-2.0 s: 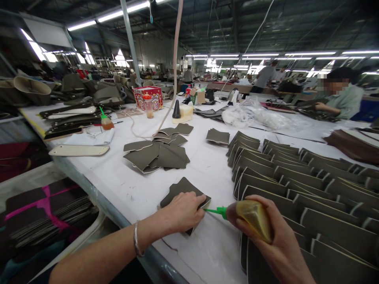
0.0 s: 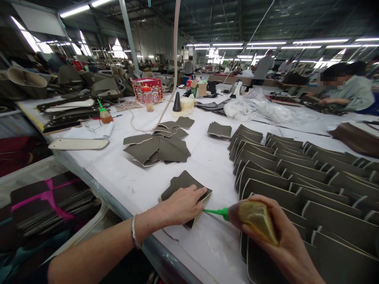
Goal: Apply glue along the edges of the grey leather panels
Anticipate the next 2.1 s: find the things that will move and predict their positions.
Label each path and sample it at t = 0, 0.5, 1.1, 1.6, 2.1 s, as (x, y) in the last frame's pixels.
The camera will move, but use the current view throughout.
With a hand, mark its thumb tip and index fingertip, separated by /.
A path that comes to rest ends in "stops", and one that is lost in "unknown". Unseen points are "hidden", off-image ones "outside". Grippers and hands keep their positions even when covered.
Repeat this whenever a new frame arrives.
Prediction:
amber glue bottle with green nozzle: (251, 218) (256, 210) (249, 217) (249, 224) (260, 235)
right hand: (245, 220)/(251, 201) (248, 212)/(255, 195) (244, 216)/(250, 197) (244, 224)/(248, 206) (261, 228)/(251, 214)

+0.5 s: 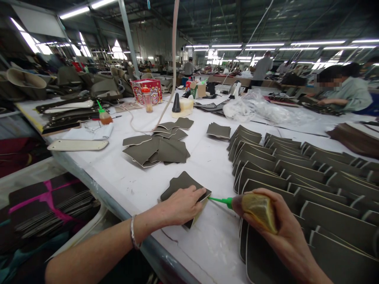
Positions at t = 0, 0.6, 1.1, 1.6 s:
amber glue bottle with green nozzle: (255, 210) (248, 217) (248, 224) (258, 235)
right hand: (247, 212)/(253, 195) (243, 216)/(248, 197) (243, 224)/(247, 206) (259, 228)/(249, 214)

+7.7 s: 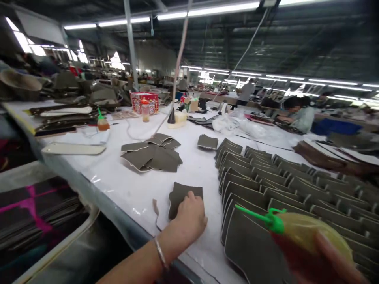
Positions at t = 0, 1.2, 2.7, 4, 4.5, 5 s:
amber glue bottle with green nozzle: (308, 241) (310, 235) (233, 197) (234, 200) (231, 209) (228, 215)
grey leather panel: (185, 200) (189, 198) (181, 190) stops
left hand: (202, 219)/(197, 206) (202, 211)/(199, 202) (190, 198)/(200, 191) (193, 200)/(197, 197) stops
right hand: (311, 233)/(294, 221) (318, 228)/(300, 216) (226, 198)/(233, 183) (228, 200)/(234, 189) (227, 210)/(231, 197) (225, 215)/(227, 199)

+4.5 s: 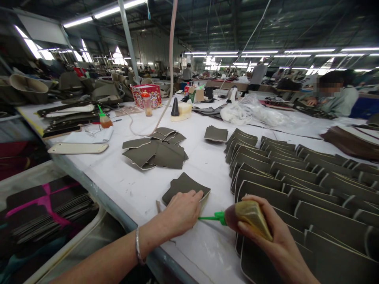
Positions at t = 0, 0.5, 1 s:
amber glue bottle with green nozzle: (246, 218) (243, 225) (250, 206)
right hand: (241, 219)/(245, 201) (238, 226)/(241, 204) (242, 208)/(249, 192)

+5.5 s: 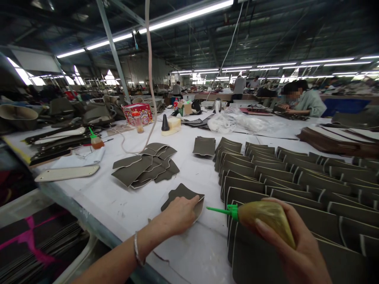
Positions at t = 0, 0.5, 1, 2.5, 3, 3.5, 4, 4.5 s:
amber glue bottle with green nozzle: (264, 219) (234, 208) (236, 207) (235, 220) (233, 226) (234, 217) (234, 215) (237, 208)
right hand: (259, 218)/(264, 201) (227, 210)/(233, 193) (227, 208)/(233, 193) (230, 222)/(234, 206) (229, 225)/(231, 207) (230, 220)/(232, 202) (229, 218)/(232, 200) (230, 210)/(234, 195)

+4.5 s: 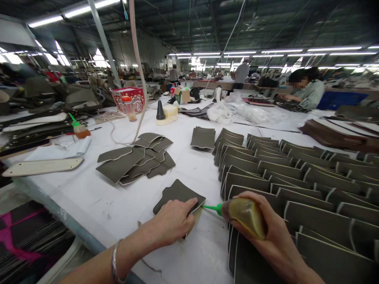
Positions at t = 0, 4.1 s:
amber glue bottle with green nozzle: (243, 215) outside
grey leather panel: (179, 202) (233, 152)
left hand: (189, 214)/(198, 201) (183, 211)/(183, 201)
right hand: (234, 216)/(239, 198) outside/(347, 254)

